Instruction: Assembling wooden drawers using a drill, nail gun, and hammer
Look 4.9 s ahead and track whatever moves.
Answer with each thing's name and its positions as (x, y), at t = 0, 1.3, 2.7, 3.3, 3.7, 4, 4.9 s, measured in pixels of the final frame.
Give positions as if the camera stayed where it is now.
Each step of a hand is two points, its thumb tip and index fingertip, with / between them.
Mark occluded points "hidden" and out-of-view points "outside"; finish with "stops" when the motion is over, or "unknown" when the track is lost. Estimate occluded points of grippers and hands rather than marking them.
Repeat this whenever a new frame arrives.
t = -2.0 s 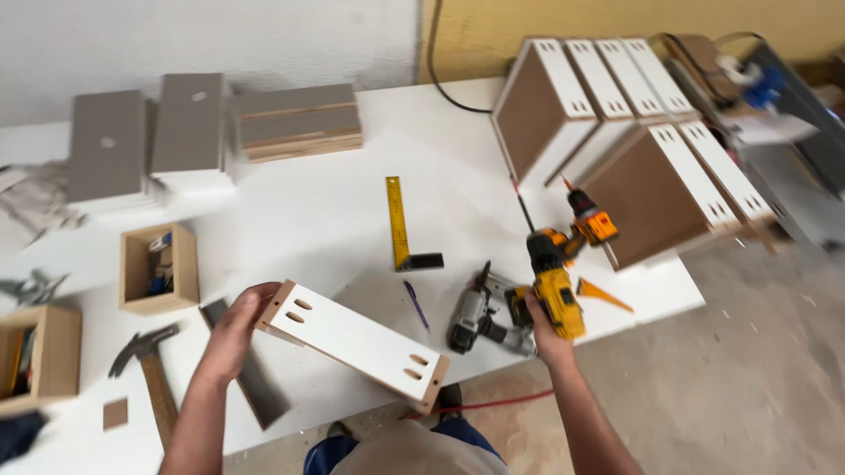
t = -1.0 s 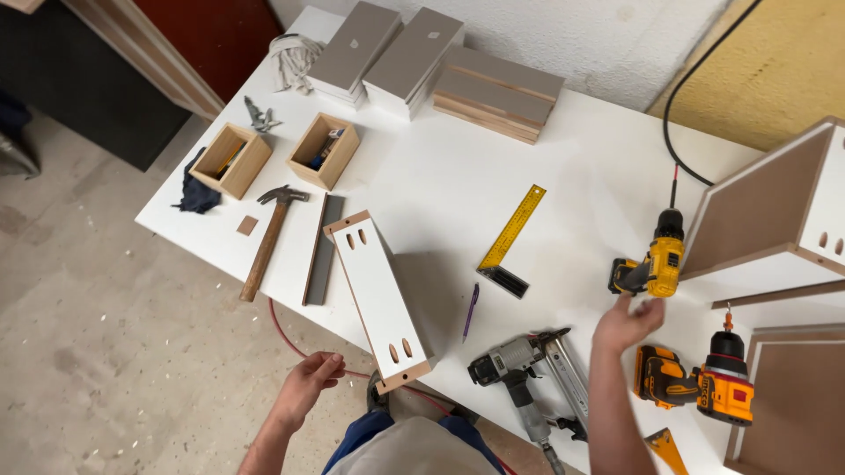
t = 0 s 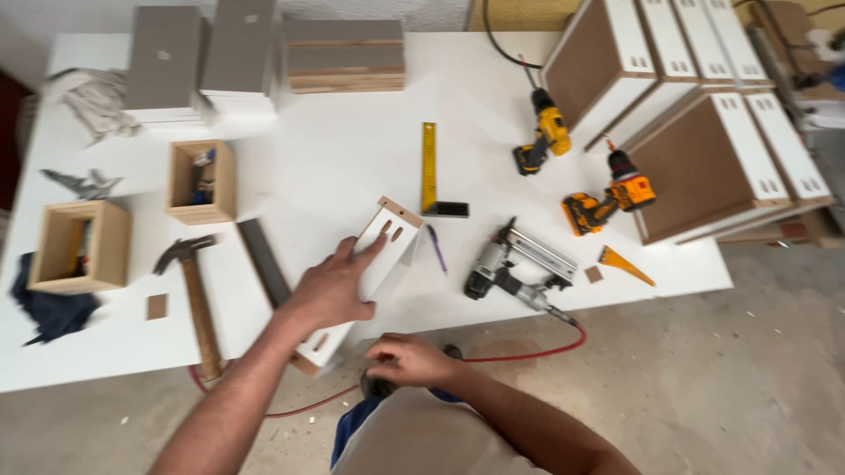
orange cordless drill: (613, 195) (613, 195) (616, 190) (587, 259) (425, 337) (391, 335) (386, 326)
small brown square shim: (593, 274) (420, 331) (337, 322) (333, 335) hidden hidden hidden
left hand: (369, 311)/(383, 234) (348, 350)/(314, 351) (331, 328)/(337, 340) (326, 333)/(329, 337) (328, 338)/(308, 338) (334, 342)/(307, 338) (337, 336)/(311, 331)
right hand: (374, 372)/(371, 352) (410, 322)/(407, 314) (593, 210)/(617, 202) (572, 268)/(572, 259) (414, 347)/(427, 338) (365, 348)/(380, 327) (352, 337)/(370, 318)

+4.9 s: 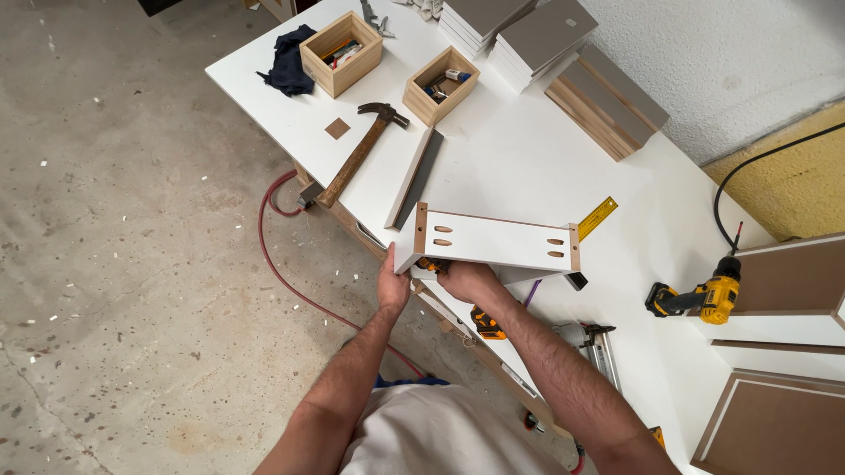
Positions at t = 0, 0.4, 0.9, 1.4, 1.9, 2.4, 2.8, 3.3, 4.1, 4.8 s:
orange cordless drill: (465, 293) (467, 290) (514, 360) (555, 406) (581, 422) (554, 399) (535, 325) (525, 318) (517, 308) (517, 303)
left hand: (409, 267)/(397, 246) (407, 269)/(393, 247) (414, 299)/(407, 298) (407, 282)/(427, 263) (485, 278)/(484, 265) (477, 278)/(483, 267) (480, 279)/(480, 277) (476, 275)/(478, 271) (467, 267)/(470, 262) (464, 267)/(467, 261)
right hand: (436, 275)/(453, 278) (438, 273)/(453, 274) (491, 355)/(497, 364) (520, 408)/(525, 420) (541, 426)/(541, 432) (522, 407)/(524, 410) (509, 311)/(511, 328) (510, 293)/(514, 302) (502, 284)/(508, 293) (502, 280)/(504, 292)

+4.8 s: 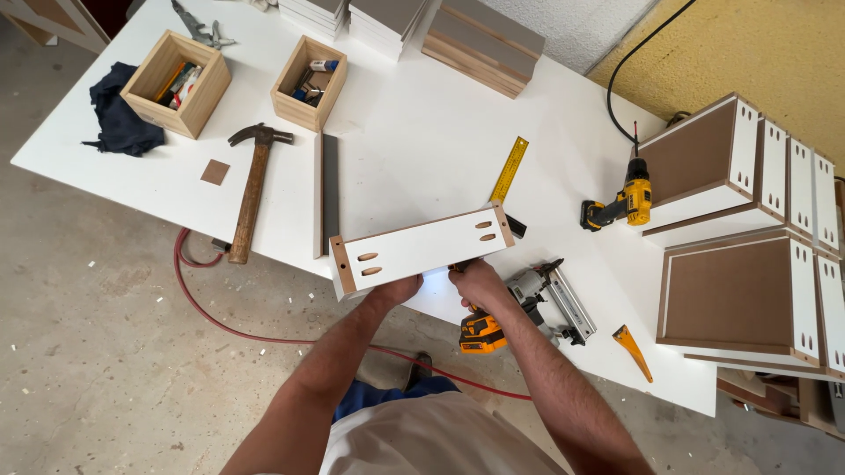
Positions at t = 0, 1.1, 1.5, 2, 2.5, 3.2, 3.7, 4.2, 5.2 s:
white wooden drawer: (421, 249) (410, 253) (410, 253) (410, 253) (428, 258) (428, 299) (427, 301) (430, 307) (430, 295)
orange cordless drill: (475, 303) (544, 420) (625, 445) (637, 408) (529, 386) (421, 346) stops
small brown square shim: hidden (432, 271) (521, 281) (620, 292) stops
left hand: (412, 267)/(413, 258) (440, 282)/(443, 275) (576, 324)/(577, 324) (479, 345)/(462, 358) (382, 313)/(363, 274) (372, 371)/(338, 317) (373, 372)/(340, 319) (381, 375)/(344, 320) (378, 367)/(342, 316)
right hand: (453, 273)/(459, 282) (532, 413)/(538, 436) (612, 443)/(610, 458) (624, 420)/(630, 426) (517, 386)/(530, 395) (390, 343)/(404, 330) (389, 344)/(405, 338) (387, 337)/(410, 343) (389, 342)/(414, 346)

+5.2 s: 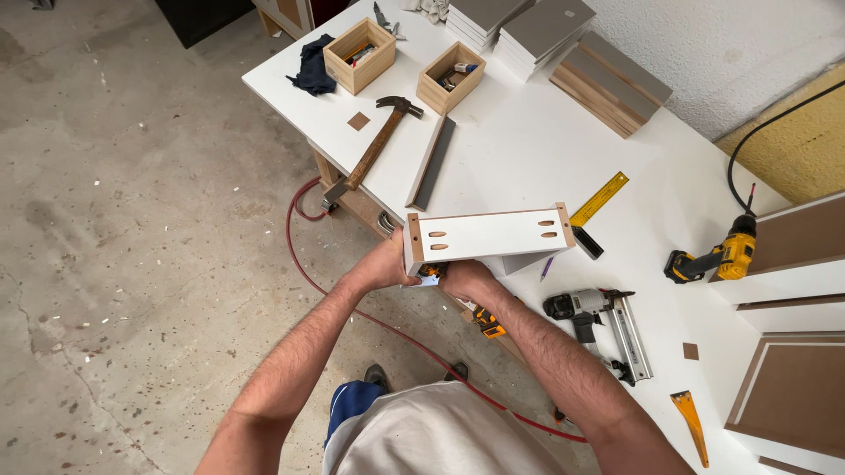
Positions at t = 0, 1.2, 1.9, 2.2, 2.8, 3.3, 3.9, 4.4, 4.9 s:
white wooden drawer: (487, 239) (438, 254) (440, 260) (441, 262) (442, 261) (443, 260) (428, 267) (378, 262) (396, 313)
orange cordless drill: (465, 296) (497, 304) (494, 312) (495, 314) (494, 314) (493, 313) (512, 360) (727, 424) (709, 352)
left hand: (421, 288)/(408, 236) (381, 307)/(357, 260) (382, 313)/(355, 269) (383, 319)/(356, 273) (382, 316)/(355, 273) (383, 319)/(357, 273) (386, 318)/(364, 276) (363, 321)/(347, 281) (389, 391)/(366, 354)
right hand: (437, 282)/(457, 297) (476, 289)/(485, 298) (469, 285)/(479, 294) (468, 287)/(480, 292) (466, 286)/(477, 288) (465, 288)/(477, 290) (498, 357)/(506, 368) (703, 404)/(715, 407) (692, 344)/(708, 344)

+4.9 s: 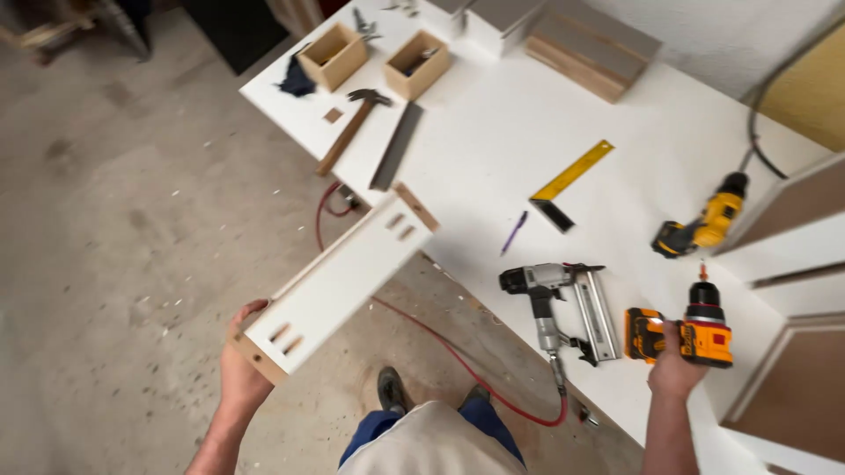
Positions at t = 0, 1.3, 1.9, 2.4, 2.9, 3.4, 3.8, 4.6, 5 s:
white wooden drawer: (337, 284) outside (175, 397) (233, 286) (346, 175) (428, 181) (447, 175) (449, 158) (457, 169)
left hand: (285, 341)/(265, 307) outside outside/(186, 470) (195, 362)/(197, 334) (307, 251)/(285, 198) (345, 179)/(364, 141) (369, 170)/(390, 131) (419, 218)/(399, 189) (416, 231)/(408, 220)
right hand: (669, 325)/(691, 326) (360, 295)/(351, 297) (373, 439)/(369, 390) (349, 315)/(350, 261) (401, 273)/(414, 280) (463, 209)/(487, 199) (483, 209)/(499, 198) (494, 135)/(487, 131) (502, 119)/(496, 121)

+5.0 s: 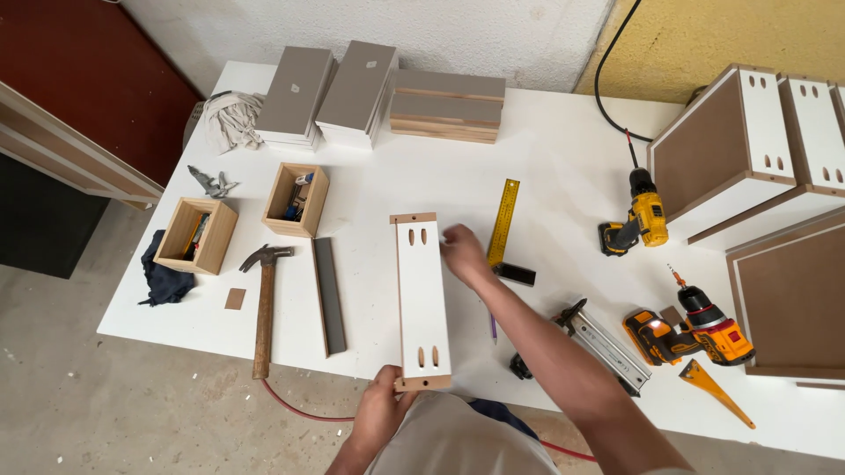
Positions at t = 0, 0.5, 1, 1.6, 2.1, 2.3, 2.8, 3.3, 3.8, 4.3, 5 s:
white wooden drawer: (421, 302) (441, 293) (424, 291) (417, 294) stops
claw hammer with wooden handle: (265, 303) (265, 303) (265, 303) (265, 303) (265, 303) (274, 323) (380, 380) (561, 393) (517, 367) (489, 338) (561, 368)
small brown square shim: (235, 298) (235, 298) (235, 298) (250, 296) (237, 364) (235, 384) (278, 390) (423, 298) (432, 296) (426, 293) (479, 286)
left hand: (419, 389)/(403, 380) (436, 388)/(437, 365) (296, 330)/(296, 336) (253, 298)/(249, 307) (248, 362)/(256, 360) (251, 379)/(265, 385) (282, 402)/(286, 395) (417, 301)/(416, 292) (425, 300)/(411, 302) (425, 301)/(419, 299) (472, 292)/(460, 292)
right hand: (442, 240)/(434, 242) (405, 244)/(429, 256) (382, 277)/(393, 267) (382, 412)/(393, 427) (267, 347)/(275, 356) (247, 338)/(250, 341) (346, 424)/(344, 407) (535, 396)/(536, 394) (506, 381)/(502, 374) (476, 360)/(483, 330) (546, 379)/(549, 357)

